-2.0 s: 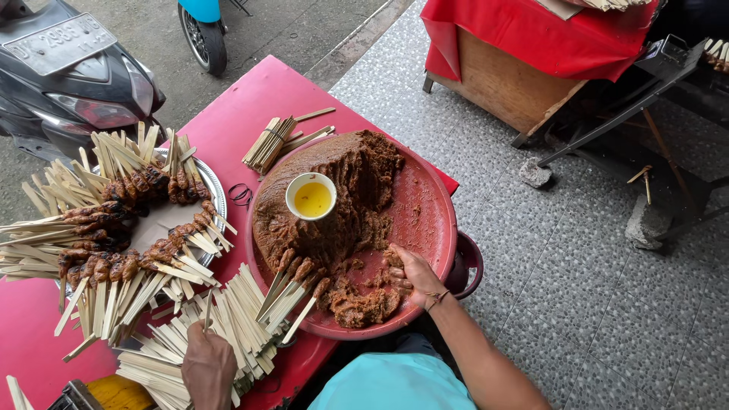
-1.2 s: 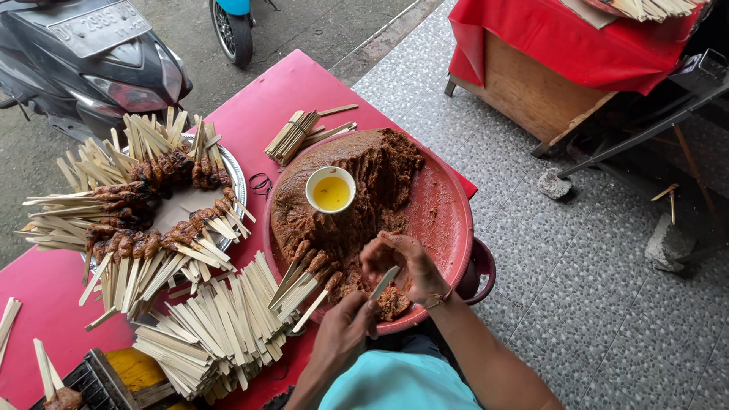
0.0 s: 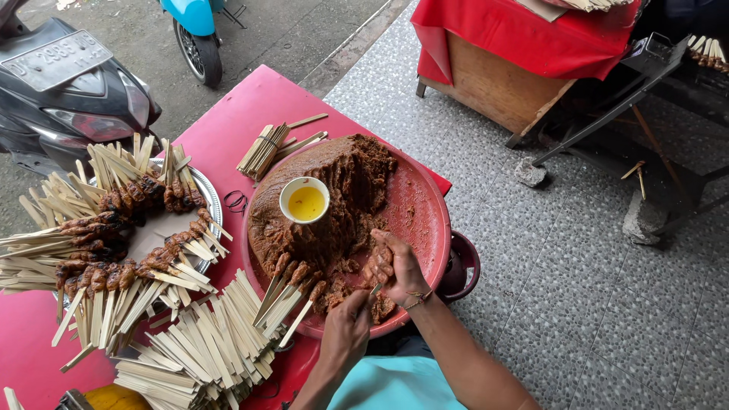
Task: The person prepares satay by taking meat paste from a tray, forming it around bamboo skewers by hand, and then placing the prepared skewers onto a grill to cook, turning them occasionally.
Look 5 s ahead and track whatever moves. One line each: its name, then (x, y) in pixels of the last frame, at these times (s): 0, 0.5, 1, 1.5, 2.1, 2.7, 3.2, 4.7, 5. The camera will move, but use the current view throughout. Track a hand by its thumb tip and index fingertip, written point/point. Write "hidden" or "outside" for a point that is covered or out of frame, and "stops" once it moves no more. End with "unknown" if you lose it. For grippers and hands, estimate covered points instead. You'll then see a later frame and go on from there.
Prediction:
flat bamboo skewer: (375, 289) (276, 288) (275, 293) (275, 293) hidden hidden hidden hidden hidden
flat bamboo skewer: hidden hidden hidden hidden (289, 279) (365, 293) (366, 286) (273, 279) (273, 279)
lump of meat paste: (383, 263) (295, 269) (293, 270) (293, 270) hidden hidden hidden hidden hidden
lump of meat paste: hidden hidden (382, 301) (402, 266) (382, 269) (375, 266) (377, 259) (290, 258) (290, 258)
lump of meat paste: hidden hidden hidden hidden hidden hidden hidden (386, 279) (408, 260)
left hand: (371, 307)/(376, 316) (277, 296)/(273, 296) (235, 347)/(215, 353) (219, 351)/(217, 356) (286, 313)/(294, 319) (366, 308)/(364, 321) (371, 296)/(370, 308) (240, 348)/(229, 348) (233, 355)/(229, 354)
right hand: (376, 241)/(381, 258) (372, 323)/(364, 292) (377, 310)/(377, 305) (396, 256)/(396, 253) (368, 266)/(371, 265) (372, 242)/(391, 272) (375, 233)/(392, 264) (387, 266)/(386, 280) (407, 248)/(399, 246)

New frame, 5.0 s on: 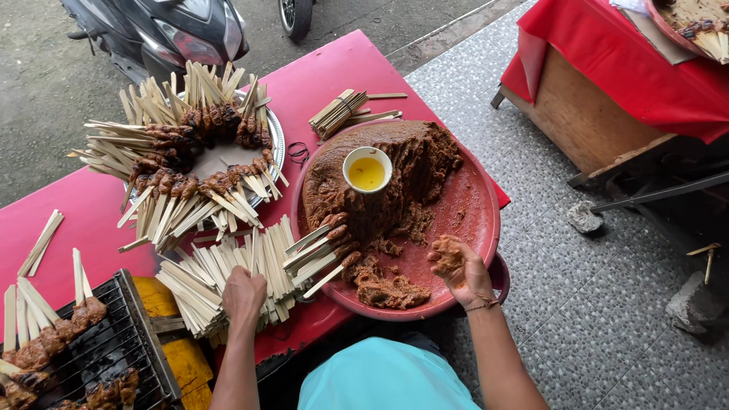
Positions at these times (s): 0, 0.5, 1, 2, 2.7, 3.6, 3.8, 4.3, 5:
flat bamboo skewer: hidden (251, 240) (406, 261) (418, 268) (313, 218) stops
lump of meat paste: (448, 257) (422, 258) (432, 235) (439, 245) (335, 208) stops
left hand: (259, 290)/(256, 287) (256, 269)/(252, 264) (389, 290)/(389, 300) (408, 285)/(408, 299) (264, 258)/(255, 263) (267, 291)/(265, 286) (271, 291)/(261, 283) (262, 280)/(264, 291) (391, 288)/(395, 306)
right hand: (452, 245)/(443, 241) (409, 264)/(410, 259) (438, 225)/(416, 225) (442, 222)/(446, 248) (402, 306)/(403, 296) (430, 244)/(416, 253) (427, 247)/(414, 249) (400, 259)/(403, 257) (420, 222)/(427, 259)

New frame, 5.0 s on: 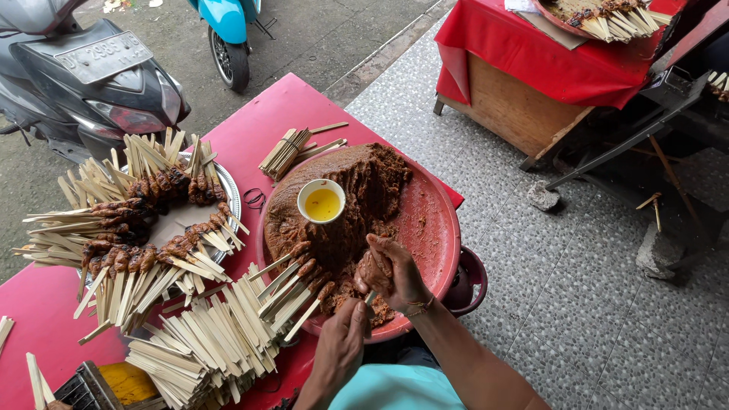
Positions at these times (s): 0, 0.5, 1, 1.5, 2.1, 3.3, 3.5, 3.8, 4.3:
flat bamboo skewer: (370, 297) (375, 295) (329, 290) hidden hidden hidden hidden hidden hidden
lump of meat paste: (375, 268) (379, 267) (343, 274) hidden hidden hidden hidden hidden hidden
bunch of grilled satay skewers: hidden hidden hidden outside outside (149, 382) (178, 289) (180, 241) (180, 267)
left hand: (364, 313)/(373, 330) (376, 308)/(381, 323) (326, 309)/(332, 316) (280, 351)/(264, 341) outside outside (202, 317)/(216, 313) (214, 233)/(229, 234) outside
right hand: (373, 244)/(388, 278) (373, 244)/(386, 271) (422, 236)/(424, 260) (401, 235)/(401, 250) (331, 301)/(336, 308) (306, 299)/(308, 312) (334, 279)/(333, 291) (355, 271)/(354, 282) (259, 268)/(266, 279)

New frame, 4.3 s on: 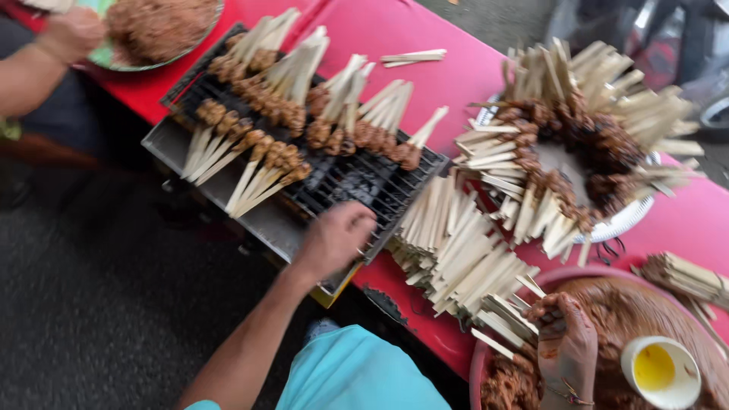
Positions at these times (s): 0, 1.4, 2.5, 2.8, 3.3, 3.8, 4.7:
bunch of satay skewers: (216, 139) (235, 129) (273, 166) (289, 177) stops
left hand: (369, 228)/(374, 229) (244, 186)/(214, 142) (260, 212)/(272, 213) (271, 209)/(286, 210) (261, 196)/(272, 204) (262, 202)/(270, 209) (261, 214)/(272, 210)
right hand: (564, 303)/(551, 311) (473, 264)/(463, 272) (452, 261)/(439, 266) (449, 272)/(437, 276) (477, 268)/(464, 271) (444, 290)/(432, 289) (441, 343)/(429, 338)

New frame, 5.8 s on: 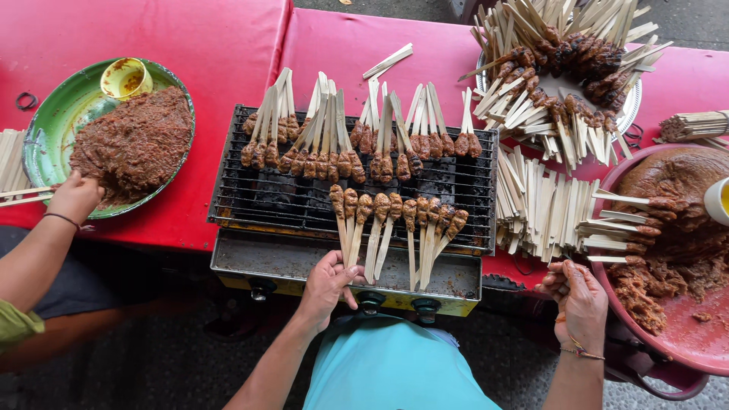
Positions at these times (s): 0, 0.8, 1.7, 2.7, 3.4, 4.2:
small bunch of satay skewers: (393, 142) (389, 149) (408, 177) (539, 116) (550, 115) (550, 115)
bunch of satay skewers: (323, 139) (323, 139) (323, 139) (323, 139) (325, 146) (293, 210)
left hand: (360, 274)/(359, 266) (403, 103)/(401, 103) (397, 202)/(424, 189) (515, 165)/(530, 148) (336, 116)/(330, 108) (293, 270)/(308, 249)
right hand: (569, 268)/(554, 273) (550, 374)/(535, 375) (518, 342)/(505, 348) unknown

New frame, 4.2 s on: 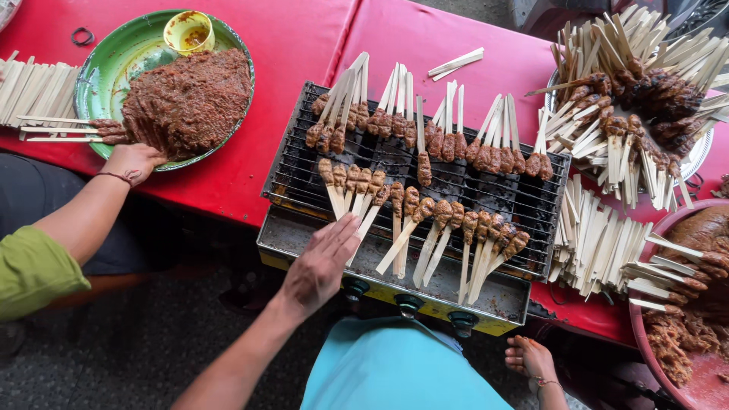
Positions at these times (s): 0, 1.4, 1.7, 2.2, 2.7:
bunch of satay skewers: (354, 197) (349, 217) (343, 213) stops
small bunch of satay skewers: (334, 117) (334, 117) (334, 117) (329, 123) (330, 165)
left hand: (341, 257)/(364, 239) (350, 264)/(351, 259) (301, 204)/(287, 225) (359, 84)/(353, 80) (324, 183)/(341, 184)

